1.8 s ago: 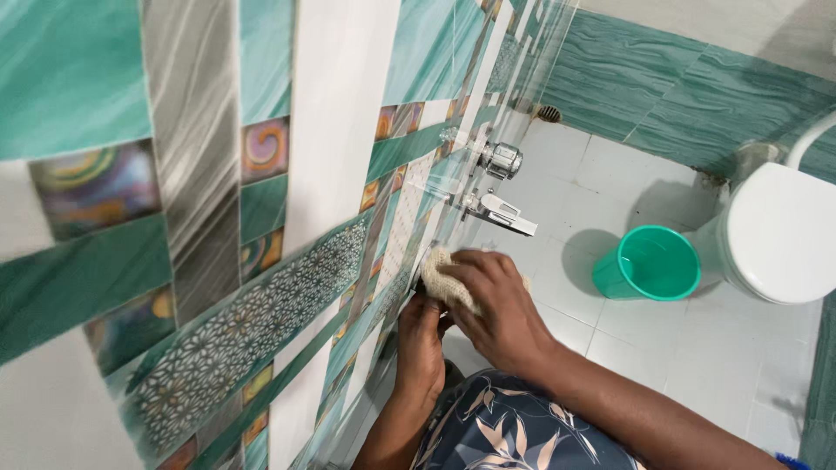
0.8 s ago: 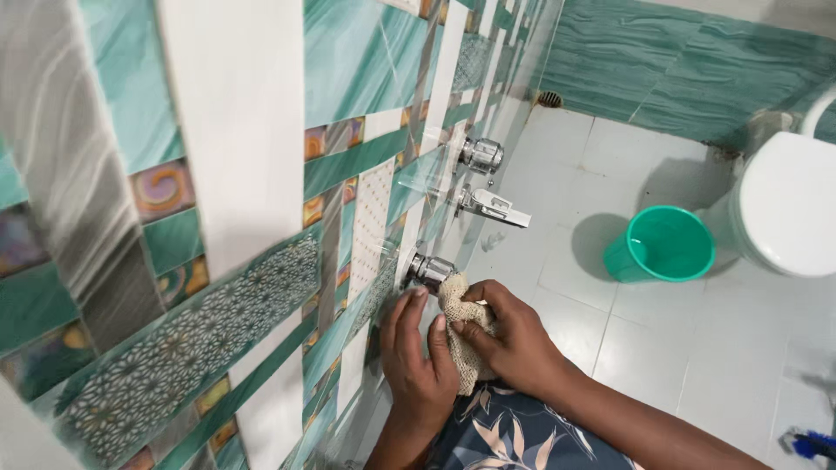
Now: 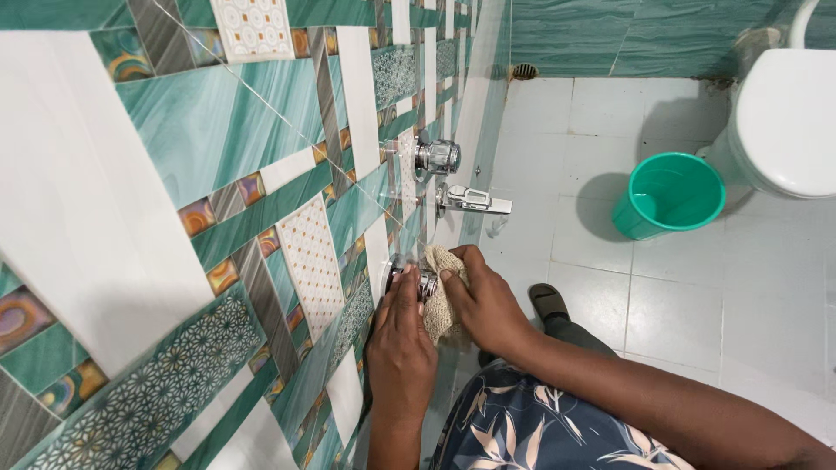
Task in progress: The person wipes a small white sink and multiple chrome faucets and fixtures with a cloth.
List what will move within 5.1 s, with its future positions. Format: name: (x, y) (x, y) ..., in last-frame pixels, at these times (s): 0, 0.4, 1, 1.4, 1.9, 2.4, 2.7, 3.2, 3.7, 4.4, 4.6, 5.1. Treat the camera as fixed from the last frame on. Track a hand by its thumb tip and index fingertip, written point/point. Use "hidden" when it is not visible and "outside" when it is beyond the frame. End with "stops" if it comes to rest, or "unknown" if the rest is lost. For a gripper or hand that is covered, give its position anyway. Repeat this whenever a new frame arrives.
beige knitted cloth: (441, 294) (432, 291) (432, 289) (438, 310) (434, 280) (442, 304) (453, 313) (451, 308) (450, 300) (443, 295) (455, 328) (456, 305)
right hand: (446, 281)/(453, 269) (444, 301)/(437, 274) (449, 313)/(433, 291) (454, 318)/(430, 306) (458, 313)/(432, 299) (456, 318)/(438, 301) (446, 286)/(436, 272) (456, 283)/(439, 268) (453, 275)/(435, 261) (451, 270)/(436, 257) (448, 289)/(435, 277) (456, 272)/(440, 264)

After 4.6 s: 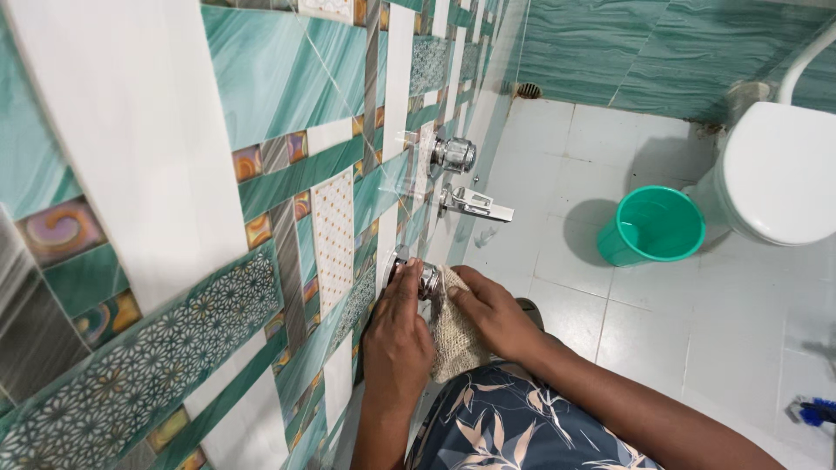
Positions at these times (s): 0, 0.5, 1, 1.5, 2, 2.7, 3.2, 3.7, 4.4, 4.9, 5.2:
beige knitted cloth: (453, 329) (455, 307) (452, 306) (443, 295) (436, 307) (435, 300) (439, 294) (435, 288) (427, 310) (483, 296) (508, 267)
left hand: (412, 310)/(410, 262) (413, 313)/(412, 266) (418, 314)/(417, 268) (416, 314)/(413, 267) (414, 308)/(414, 262) (411, 303)/(411, 260) (411, 304)/(414, 261) (428, 325)/(416, 299) (454, 347)/(433, 342) (489, 314)/(462, 291) (505, 284)/(475, 248)
right hand: (451, 290)/(438, 277) (460, 275)/(443, 266) (454, 308)/(448, 282) (463, 316)/(452, 294) (448, 327)/(438, 307) (443, 325)/(432, 306) (446, 327)/(435, 309) (450, 283)/(425, 270) (442, 309)/(426, 302) (457, 275)/(436, 270) (474, 248)/(454, 252)

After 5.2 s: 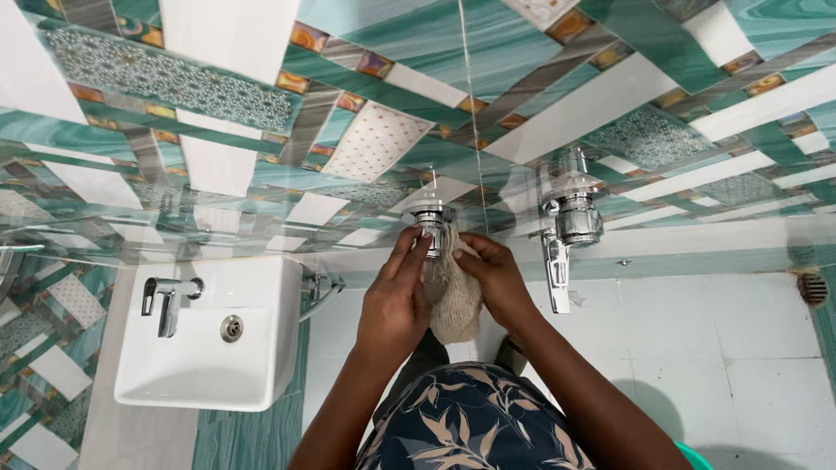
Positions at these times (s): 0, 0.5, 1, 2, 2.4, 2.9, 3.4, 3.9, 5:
beige knitted cloth: (455, 294) (460, 283) (528, 266) (469, 262) (474, 269) (474, 257) (474, 264) (493, 290) (484, 281)
left hand: (414, 281)/(423, 237) (446, 284)/(451, 230) (461, 284)/(445, 261) (480, 275)/(487, 280) (479, 277)/(486, 279) (482, 279)/(487, 281) (477, 277)/(486, 276) (476, 275)/(484, 275) (470, 275)/(477, 277)
right hand: (453, 255)/(443, 242) (457, 254)/(445, 242) (539, 237)/(533, 222) (484, 276)/(469, 258) (488, 272)/(469, 257) (487, 261)/(472, 247) (490, 276)/(475, 262) (486, 252)/(477, 241) (491, 264)/(485, 243)

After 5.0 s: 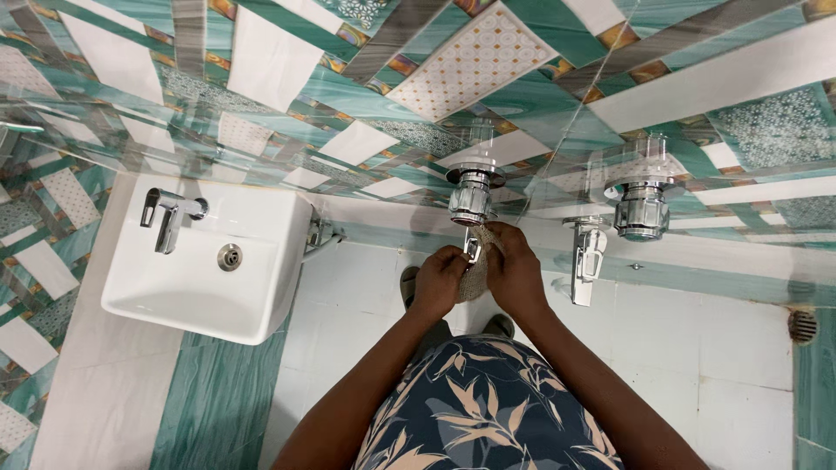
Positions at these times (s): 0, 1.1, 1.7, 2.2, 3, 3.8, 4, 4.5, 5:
beige knitted cloth: (477, 268) (478, 278) (479, 270) (477, 271) (491, 250) (490, 234) stops
left hand: (464, 258)/(470, 261) (469, 265)/(464, 254) (467, 266)/(462, 258) (470, 262)/(464, 251) (467, 253)/(461, 245) (463, 242)/(460, 241) stops
right hand: (489, 253)/(489, 230) (491, 252)/(495, 240) (491, 241)/(501, 234) (491, 239)/(496, 234) (490, 223)/(491, 221) (481, 219)/(483, 208) stops

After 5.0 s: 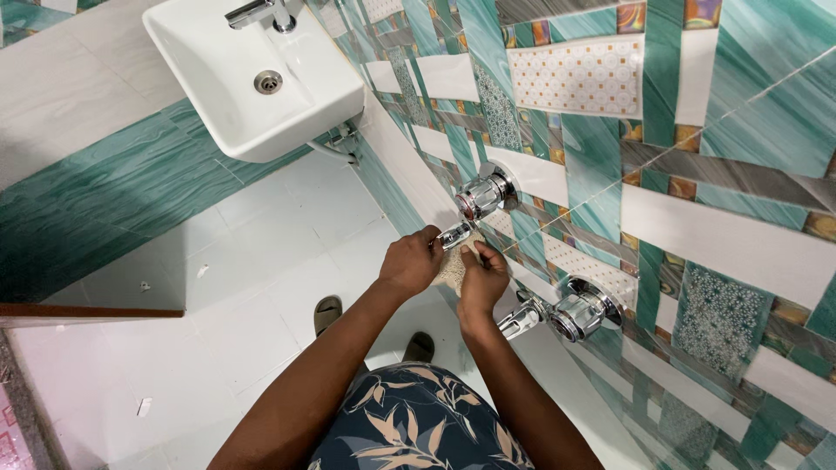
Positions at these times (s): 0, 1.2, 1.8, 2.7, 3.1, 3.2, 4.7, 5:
beige knitted cloth: (456, 265) (451, 266) (451, 267) (444, 268) (443, 270) (431, 281) (392, 324) (415, 278)
left hand: (439, 239)/(438, 239) (439, 240)/(438, 241) (437, 242)/(437, 241) (433, 240)/(435, 239) (435, 239)/(436, 236) (435, 237)/(436, 235) (425, 243)/(426, 228) (400, 261)/(397, 252)
right hand: (465, 248)/(474, 243) (461, 250)/(475, 238) (466, 247)/(470, 243) (455, 251)/(458, 248) (455, 248)/(458, 248) (436, 264)/(441, 261) (407, 286)/(406, 280) (435, 262)/(438, 255)

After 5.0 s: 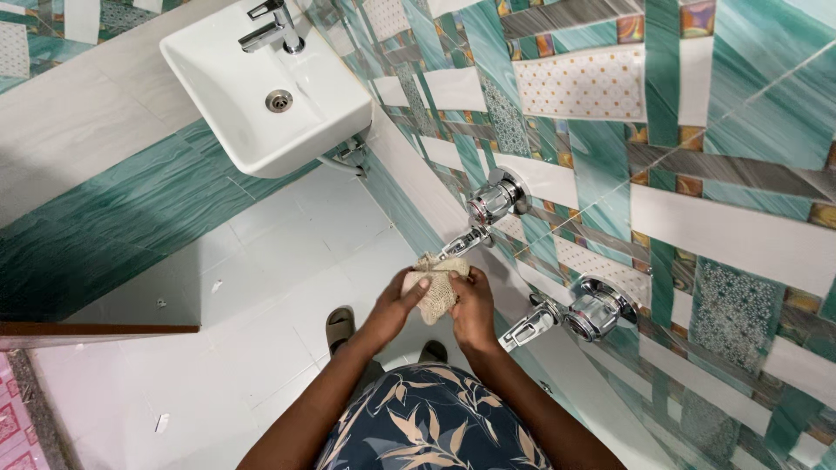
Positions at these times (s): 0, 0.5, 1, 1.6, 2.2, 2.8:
beige knitted cloth: (435, 287) (425, 235) (415, 193) (386, 156) (394, 105) (407, 131)
left hand: (421, 273)/(414, 263) (412, 231)/(411, 207) (411, 182)/(416, 172) (395, 145)/(401, 150) (392, 108)/(408, 100) (402, 134)/(420, 125)
right hand: (453, 271)/(455, 263) (445, 247)/(450, 244) (427, 207)/(429, 211) (391, 158)/(401, 172) (348, 171)/(358, 195) (331, 203)/(333, 218)

